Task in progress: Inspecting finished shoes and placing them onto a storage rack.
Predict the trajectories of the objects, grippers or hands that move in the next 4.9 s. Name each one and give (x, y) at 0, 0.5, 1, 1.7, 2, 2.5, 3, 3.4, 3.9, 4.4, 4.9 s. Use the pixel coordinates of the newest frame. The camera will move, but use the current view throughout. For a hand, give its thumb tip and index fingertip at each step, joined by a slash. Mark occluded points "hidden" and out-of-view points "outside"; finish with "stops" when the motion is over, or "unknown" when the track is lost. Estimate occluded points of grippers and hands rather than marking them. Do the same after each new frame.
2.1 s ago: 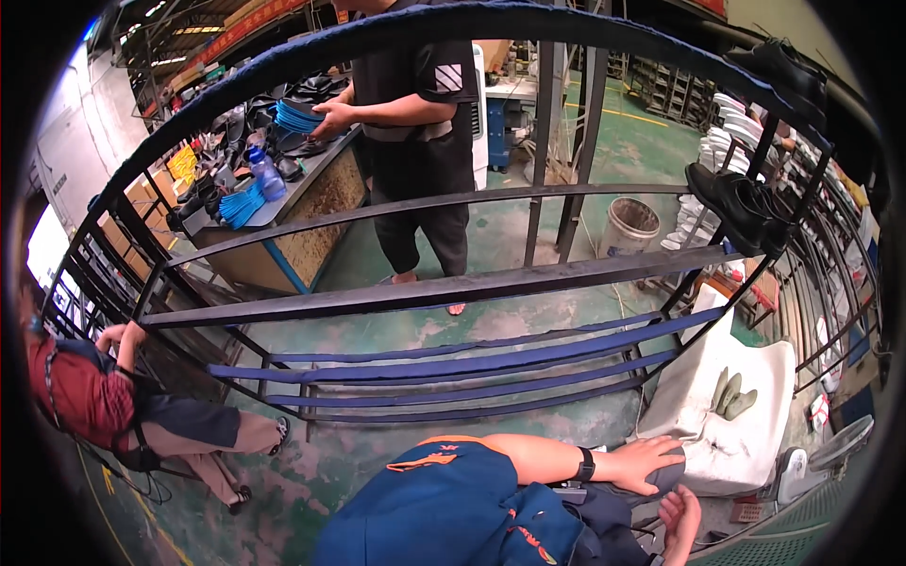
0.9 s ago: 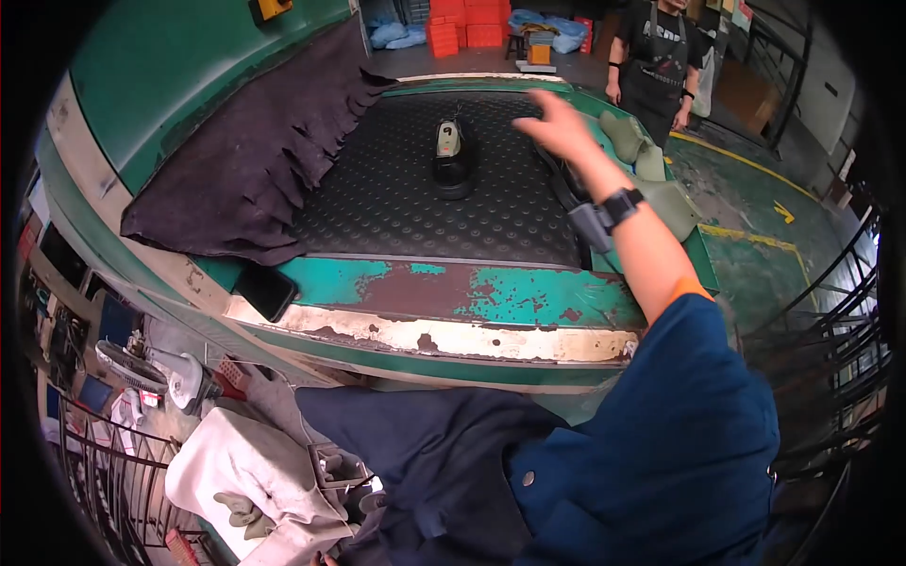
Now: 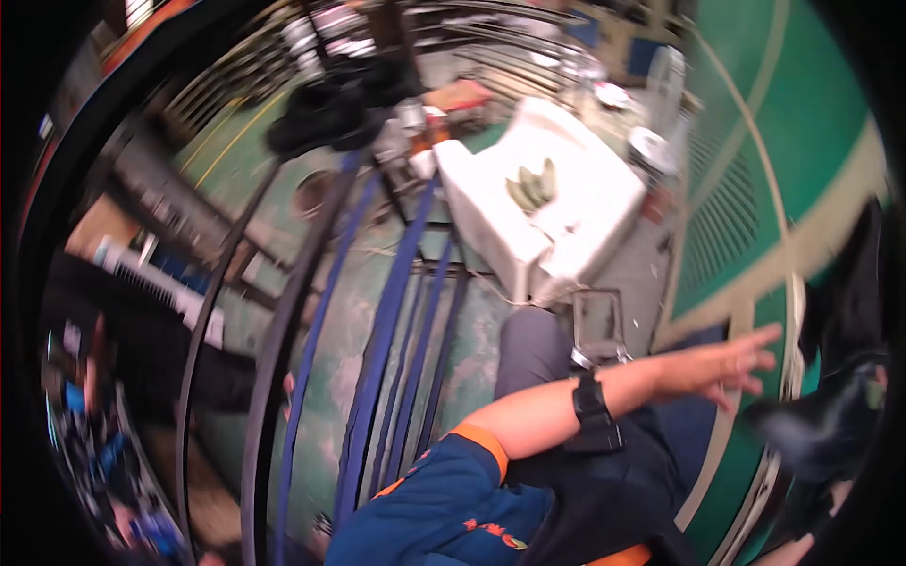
black leather lace-up shoe: (814, 424) (617, 374) (619, 378) (622, 385) (603, 400) (611, 426) (622, 425) (620, 416) (598, 421) (570, 421) (551, 409)
left hand: (741, 392)/(761, 331) (607, 362)/(599, 354) (574, 331)/(572, 316) (596, 358)/(607, 354) (607, 386)/(616, 393) (633, 352)/(631, 344) (635, 347)/(631, 361) (632, 349)/(630, 368) (626, 323)/(627, 333) (598, 339)/(608, 340) (592, 329)/(599, 340)
right hand: (854, 411)/(846, 384) (678, 281)/(653, 282) (653, 239)/(615, 242) (657, 296)/(639, 302) (655, 333)/(642, 336) (666, 357)/(649, 361) (676, 354)/(662, 357) (667, 353)/(657, 357) (648, 347)/(627, 352) (624, 341)/(610, 344) (617, 342)/(608, 349)

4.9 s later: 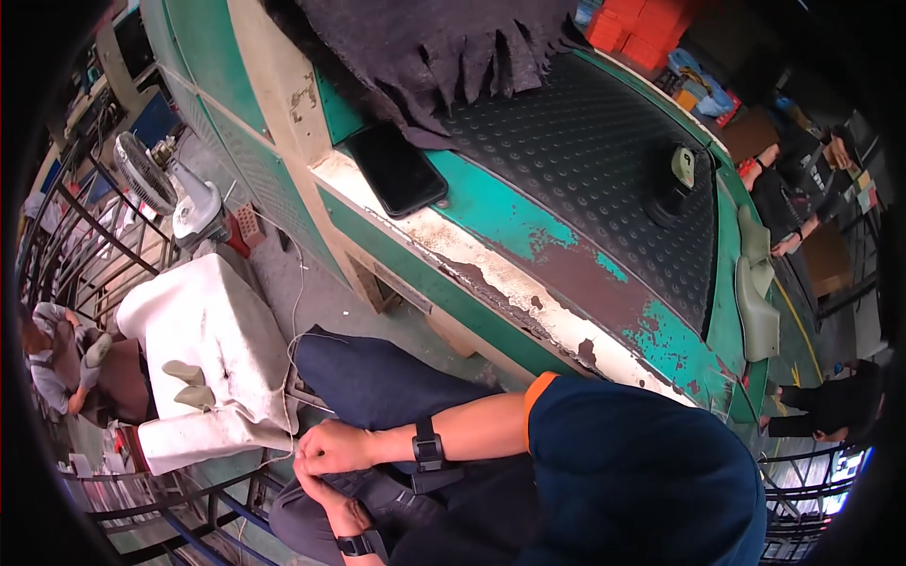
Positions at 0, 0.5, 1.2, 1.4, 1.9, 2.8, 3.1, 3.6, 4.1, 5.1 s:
black leather lace-up shoe: (385, 498) (389, 494) (367, 443) (364, 449) (399, 467) (338, 537) (277, 487) (273, 484) hidden hidden
left hand: (299, 455)/(313, 448) (313, 455)/(331, 429) (335, 479)/(356, 484) (346, 493)/(370, 498) (348, 496)/(390, 460) outside (335, 555)/(284, 541) (379, 515)/(279, 537) unknown
right hand: (304, 467)/(315, 465) (323, 472)/(328, 470) (308, 359)/(301, 379) (307, 372)/(305, 391) (304, 379)/(304, 393) (274, 487)/(290, 518) (283, 466)/(266, 483) (269, 461)/(252, 458) (276, 516)/(268, 515) (198, 429)/(196, 429)

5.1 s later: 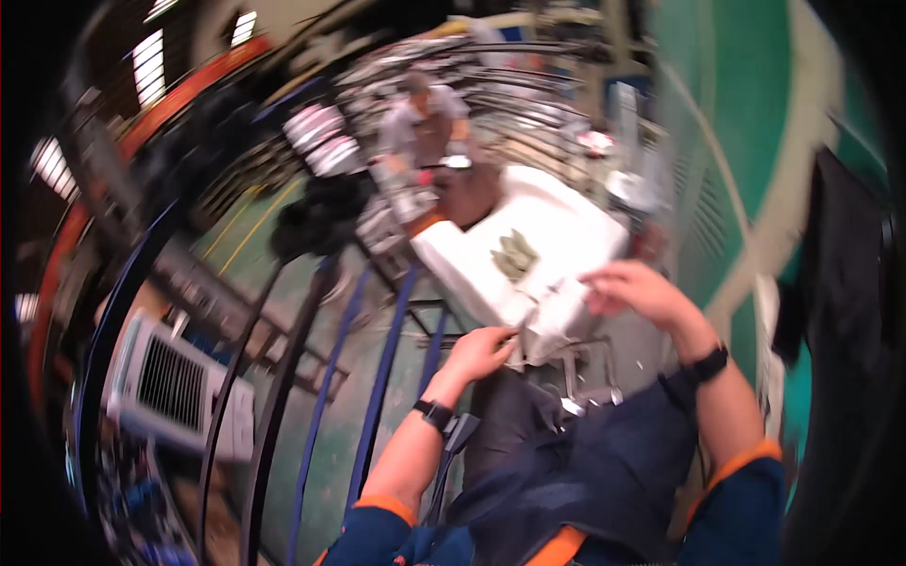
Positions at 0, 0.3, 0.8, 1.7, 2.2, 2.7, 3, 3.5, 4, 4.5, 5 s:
black leather lace-up shoe: hidden hidden hidden (602, 418) (624, 436) (608, 435) (591, 440) (576, 443) (583, 427) stops
olive green shoe last: hidden hidden hidden (605, 367) (629, 386) (609, 386) hidden hidden hidden hidden hidden
left hand: (511, 348)/(510, 333) (494, 353)/(495, 343) (516, 362)/(519, 351) (551, 487)/(565, 415) (582, 425)/(601, 392) (575, 430)/(590, 427) (567, 432)/(588, 443) (577, 360)/(575, 354) (601, 368)/(609, 381) (601, 372)/(614, 382) (601, 369)/(616, 375)
right hand: (597, 288)/(583, 285) (764, 295)/(754, 290) unknown

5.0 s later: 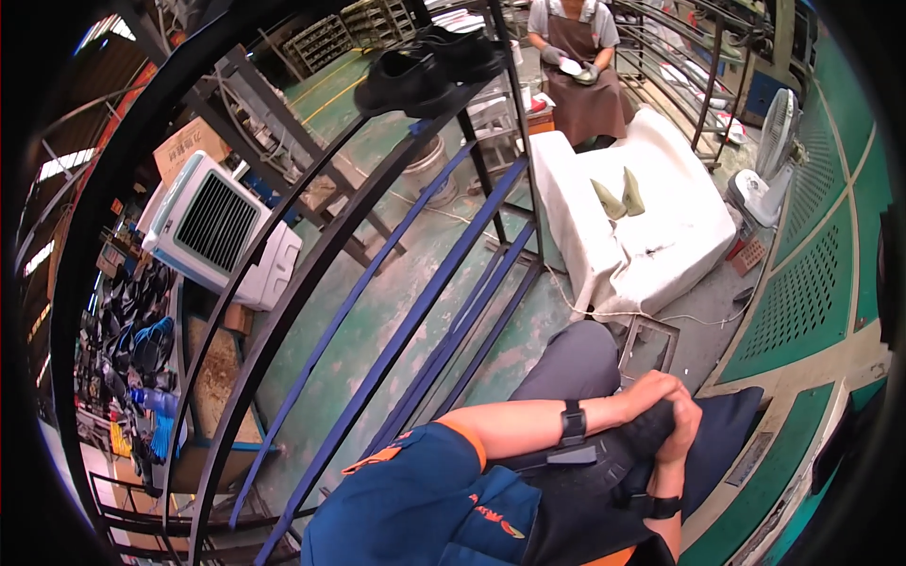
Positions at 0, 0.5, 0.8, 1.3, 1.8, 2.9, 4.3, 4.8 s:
black leather lace-up shoe: (630, 441) (675, 416) (675, 412) (636, 440) (613, 387) (637, 359) (645, 246) (109, 52)
olive green shoe last: hidden hidden hidden hidden (674, 412) (659, 251) hidden hidden
left hand: (676, 386)/(683, 398) (670, 373)/(680, 406) (662, 372)/(674, 407) (625, 419)/(633, 403) (523, 437)/(580, 378) (599, 456)/(622, 415) (631, 413)/(604, 387) unknown
right hand: (682, 404)/(656, 399) (727, 375)/(701, 368) (725, 380)/(706, 369) (728, 408)/(718, 377) (690, 411)/(662, 400) (668, 372)/(647, 353) (662, 386)/(645, 367) (658, 371)/(643, 364)

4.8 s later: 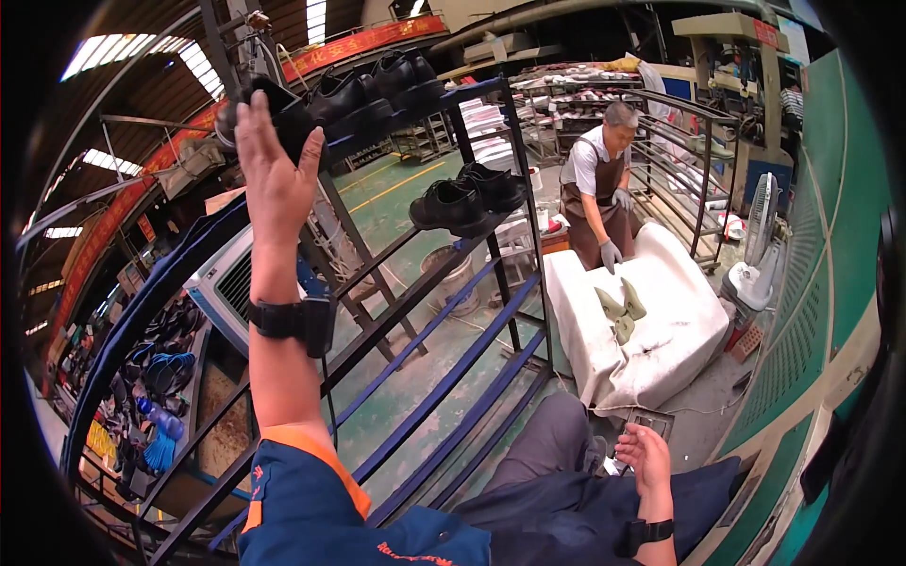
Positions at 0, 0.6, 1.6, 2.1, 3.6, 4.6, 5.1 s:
black leather lace-up shoe: (272, 120) (291, 145) hidden hidden hidden hidden hidden
black leather lace-up shoe: hidden hidden hidden hidden (631, 494) (638, 500) (607, 496)
left hand: (327, 136)/(269, 101) (343, 146)/(293, 112) unknown
right hand: (643, 430)/(630, 427) (643, 438)/(630, 435) (708, 337)/(698, 337) unknown

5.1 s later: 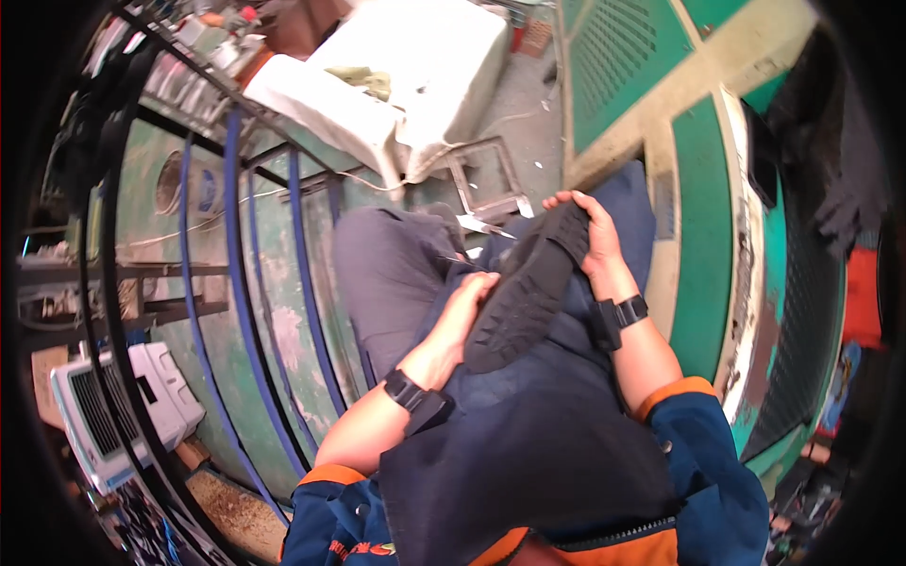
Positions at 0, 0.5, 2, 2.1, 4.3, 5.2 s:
black leather lace-up shoe: (528, 287) (511, 294) (513, 294) (522, 280) (301, 318) (471, 196)
olive green shoe last: hidden hidden hidden hidden (381, 91) (395, 66)
left hand: (494, 276)/(509, 285) (501, 248)/(482, 222) (516, 182)/(539, 185) (505, 172)/(532, 171) (292, 364)/(314, 292) (486, 320)/(480, 268)
right hand: (578, 196)/(562, 199) (544, 190)/(531, 196) (553, 177)/(520, 199) (568, 153)/(537, 176) (462, 114)/(419, 125) (530, 186)/(481, 160)

